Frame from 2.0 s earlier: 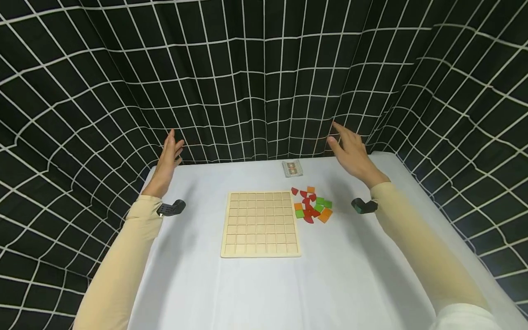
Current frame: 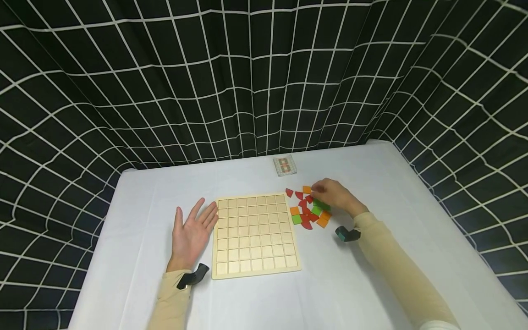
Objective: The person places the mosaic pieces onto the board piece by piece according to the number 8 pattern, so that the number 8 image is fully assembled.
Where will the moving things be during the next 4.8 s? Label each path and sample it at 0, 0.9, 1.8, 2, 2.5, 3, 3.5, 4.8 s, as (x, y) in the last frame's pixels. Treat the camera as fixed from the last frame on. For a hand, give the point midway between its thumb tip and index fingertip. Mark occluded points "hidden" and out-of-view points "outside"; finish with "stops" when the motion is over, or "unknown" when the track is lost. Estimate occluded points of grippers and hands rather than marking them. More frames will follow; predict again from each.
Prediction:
red quarter-circle tile: (309, 199) (310, 198) (294, 182) (288, 180) (275, 177) (267, 178) (262, 182) (260, 200)
right hand: (316, 192) (313, 198) (299, 179) (294, 175) (280, 172) (272, 172) (266, 179) (264, 195)

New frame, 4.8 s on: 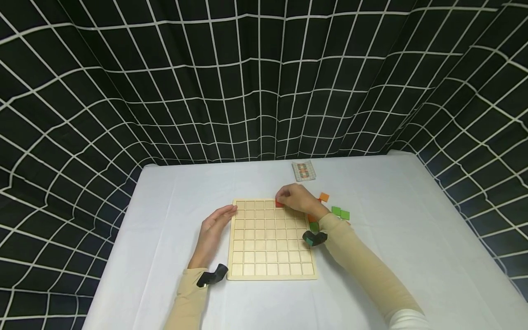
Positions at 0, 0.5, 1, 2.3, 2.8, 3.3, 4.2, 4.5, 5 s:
left hand: (236, 210) (242, 222) (243, 224) (238, 216) (242, 222) stops
right hand: (282, 199) (282, 201) (282, 201) (308, 191) (325, 184) (332, 180) (332, 185) (330, 188) (328, 194)

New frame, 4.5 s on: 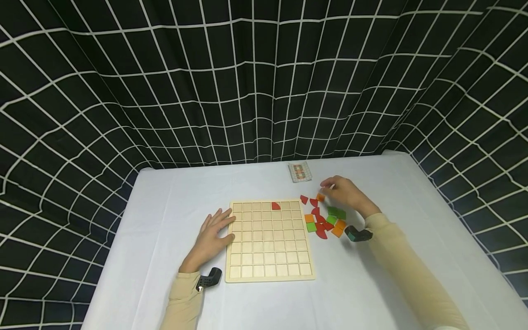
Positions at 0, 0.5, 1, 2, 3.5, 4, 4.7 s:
orange square tile: (320, 197) (319, 198) (320, 196) (319, 183) (282, 170) (272, 176) (265, 191)
right hand: (326, 189) (324, 195) (324, 198) (322, 180) (290, 169) (280, 175) (273, 188)

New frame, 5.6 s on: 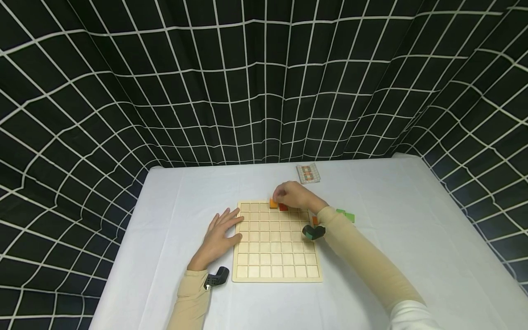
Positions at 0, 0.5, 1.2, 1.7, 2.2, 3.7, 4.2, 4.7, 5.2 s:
red quarter-circle tile: (312, 202) (312, 202) (312, 202) (312, 202) (312, 202) (314, 200) (311, 195) (300, 187) (283, 185)
right hand: (279, 201) (279, 204) (280, 203) (286, 189) (310, 177) (317, 202) (316, 193) (307, 186) (290, 185)

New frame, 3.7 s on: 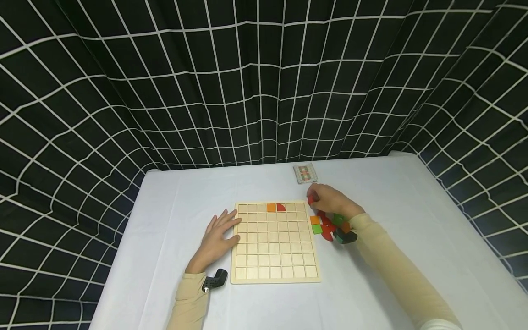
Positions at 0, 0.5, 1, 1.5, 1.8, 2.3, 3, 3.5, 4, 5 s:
red quarter-circle tile: (311, 200) (307, 195) (297, 187) (279, 185) (269, 189) (261, 196) (261, 206) stops
right hand: (314, 202) (312, 193) (303, 186) (286, 185) (277, 187) (268, 194) (267, 201) (267, 205) (267, 206) (281, 189)

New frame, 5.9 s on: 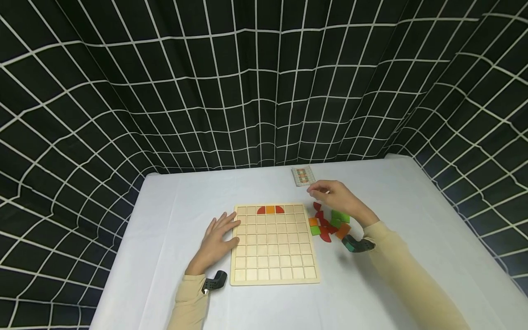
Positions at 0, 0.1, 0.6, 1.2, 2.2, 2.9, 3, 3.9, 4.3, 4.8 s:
green square tile: (336, 214) (336, 214) (336, 214) (336, 214) (336, 213) (330, 205) (327, 204) (305, 198) (294, 201) (284, 206)
right hand: (315, 194) (319, 193) (334, 197) (340, 205) (338, 214) (334, 201) (333, 200) (312, 196) (302, 199) (292, 203)

